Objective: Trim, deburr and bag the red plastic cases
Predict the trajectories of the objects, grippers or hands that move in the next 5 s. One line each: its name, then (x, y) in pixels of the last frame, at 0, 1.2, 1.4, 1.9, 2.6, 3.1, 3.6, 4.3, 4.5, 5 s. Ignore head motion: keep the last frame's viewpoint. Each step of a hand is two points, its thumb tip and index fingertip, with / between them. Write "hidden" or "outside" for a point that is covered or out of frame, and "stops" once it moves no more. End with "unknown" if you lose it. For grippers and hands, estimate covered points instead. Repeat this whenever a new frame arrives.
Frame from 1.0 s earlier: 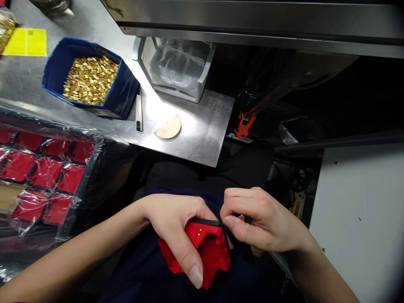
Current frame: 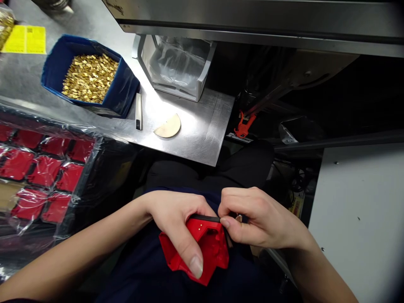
red and black plastic case: (201, 247) (198, 239) (195, 239) (186, 251) (185, 253) (187, 254) (187, 253) (186, 253) (187, 253) (190, 250)
small metal nail clippers: (239, 218) (233, 191) (232, 199) (227, 217) (219, 226) (220, 225) (218, 224) (214, 222) (214, 220) (212, 216)
left hand: (187, 291)/(224, 259) (182, 272)/(228, 242) (176, 265)/(227, 242) (157, 285)/(223, 252) (152, 292)/(226, 253) (152, 290)/(224, 256) (154, 292)/(224, 257) (151, 292)/(226, 258) (154, 287)/(225, 257) (161, 283)/(226, 255)
right hand: (226, 223)/(232, 229) (225, 201)/(227, 195) (225, 220)/(228, 193) (228, 232)/(228, 213) (225, 240)/(216, 231) (229, 236)/(218, 231) (229, 234)/(218, 229) (231, 231)/(216, 231) (230, 229)/(216, 228) (230, 225)/(215, 227)

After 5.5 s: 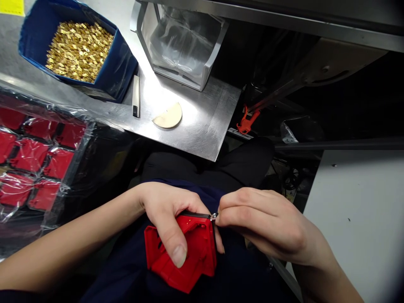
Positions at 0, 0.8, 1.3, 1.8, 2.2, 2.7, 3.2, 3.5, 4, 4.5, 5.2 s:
red and black plastic case: (189, 250) (190, 254) (186, 251) (183, 216) (176, 180) (194, 165) (209, 170) (215, 178) (211, 177) (212, 177) (208, 185)
small metal nail clippers: (218, 219) (217, 223) (239, 209) (224, 151) (200, 120) (198, 116) stops
left hand: (158, 288)/(225, 255) (162, 292)/(226, 259) (153, 298)/(223, 256) (170, 194)/(213, 189) (161, 147)/(182, 153) (182, 141)/(191, 142) (205, 132)/(216, 145) (207, 146)/(212, 137) (204, 153)/(224, 168) (207, 165)/(222, 169) (214, 196)/(219, 178)
right hand: (235, 225)/(217, 227) (237, 236)/(218, 232) (235, 213)/(236, 200) (218, 153)/(219, 147) (197, 121)/(202, 112) (195, 198)/(195, 185) (220, 196)/(211, 199) (222, 184)/(217, 197) (217, 184)/(212, 197) (215, 183)/(209, 192) (222, 182)/(218, 190)

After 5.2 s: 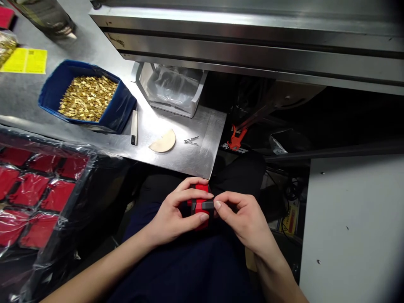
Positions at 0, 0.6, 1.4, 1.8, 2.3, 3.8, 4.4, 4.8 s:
red and black plastic case: (202, 206) (201, 211) (199, 217) (199, 203) (201, 210) (217, 208) (144, 209) (143, 223)
half-round wooden scraper: (163, 142) (163, 142) (163, 142) (163, 142) (163, 142) (163, 142) (163, 142) (158, 151)
left hand: (208, 217)/(212, 198) (204, 217)/(210, 198) (204, 218)/(210, 197) (200, 190)/(206, 184) (197, 178)/(210, 181) (199, 205)/(197, 184) (145, 187)/(153, 185) (138, 193)/(152, 195)
right hand: (215, 201)/(212, 210) (216, 204)/(212, 198) (223, 194)/(219, 187) (198, 226)/(199, 219) (203, 199)/(195, 202) (222, 190)/(209, 194) (169, 181)/(172, 189) (156, 156)/(156, 150)

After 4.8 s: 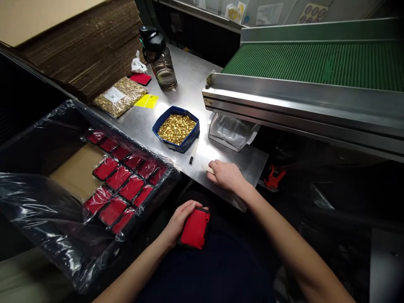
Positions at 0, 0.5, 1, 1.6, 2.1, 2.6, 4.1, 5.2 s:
red and black plastic case: (195, 228) (208, 225) (208, 223) (205, 222) (204, 225) (204, 223) (202, 223) (192, 222)
half-round wooden scraper: (210, 171) (219, 222) (211, 224) (206, 225) (211, 233) (215, 223) (212, 210) (208, 172)
orange air blow gun: (274, 178) (274, 178) (274, 178) (274, 178) (274, 178) (274, 178) (274, 178) (269, 203)
left hand: (197, 202)/(202, 206) (215, 201)/(217, 214) (210, 195)/(215, 213) (209, 197)/(213, 210) (209, 198)/(213, 209) (210, 198)/(214, 208) (209, 196)/(213, 212) (187, 209)/(190, 198)
right hand: (210, 175)/(211, 170) (221, 234)/(220, 232) (219, 230)/(221, 229) (215, 232)/(217, 231) (216, 231)/(217, 232) (217, 232)/(217, 230) (216, 213)/(218, 214) (276, 206)/(266, 195)

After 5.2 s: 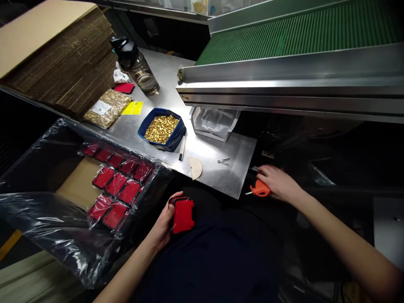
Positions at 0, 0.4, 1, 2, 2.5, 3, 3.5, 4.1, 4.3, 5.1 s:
red and black plastic case: (183, 215) (199, 215) (205, 226) (205, 196) (211, 205) (222, 207) (255, 185) (263, 178) (263, 171) (263, 171)
orange air blow gun: (261, 188) (222, 227) (243, 215) (253, 196) (264, 158) (265, 159) (270, 156) stops
clear plastic bag: hidden hidden hidden hidden hidden hidden hidden (215, 122) (213, 119) (232, 182)
left hand: (174, 203)/(181, 194) (180, 215)/(188, 199) (200, 246)/(204, 199) (190, 211)/(199, 193) (192, 197)/(198, 190) (200, 193)/(204, 187) (216, 182)/(224, 188) (221, 118)/(217, 119) (219, 114)/(214, 116) (228, 168)/(228, 155)
right hand: (268, 189)/(258, 180) (233, 231)/(231, 226) (251, 226)/(258, 228) (260, 198)/(252, 191) (263, 159)/(260, 152) (271, 165)/(262, 152) (230, 196)/(220, 197) (234, 183)/(238, 181) (247, 193)/(251, 188) (229, 180)/(224, 183)

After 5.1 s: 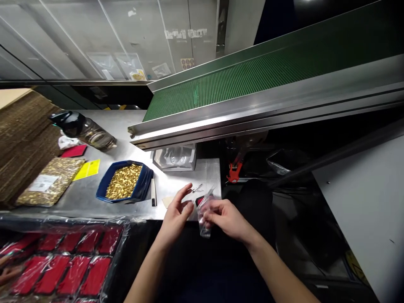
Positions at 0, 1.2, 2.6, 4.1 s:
red and black plastic case: (201, 202) (201, 202) (205, 229) (201, 217)
clear plastic bag: (205, 214) (204, 225) (210, 214) (199, 213)
left hand: (195, 203)/(195, 188) (191, 221)/(189, 220) (203, 209)/(196, 228) (192, 213)/(192, 215)
right hand: (201, 213)/(199, 217) (209, 233)/(220, 246) (230, 251)/(230, 255) (199, 231)/(202, 219)

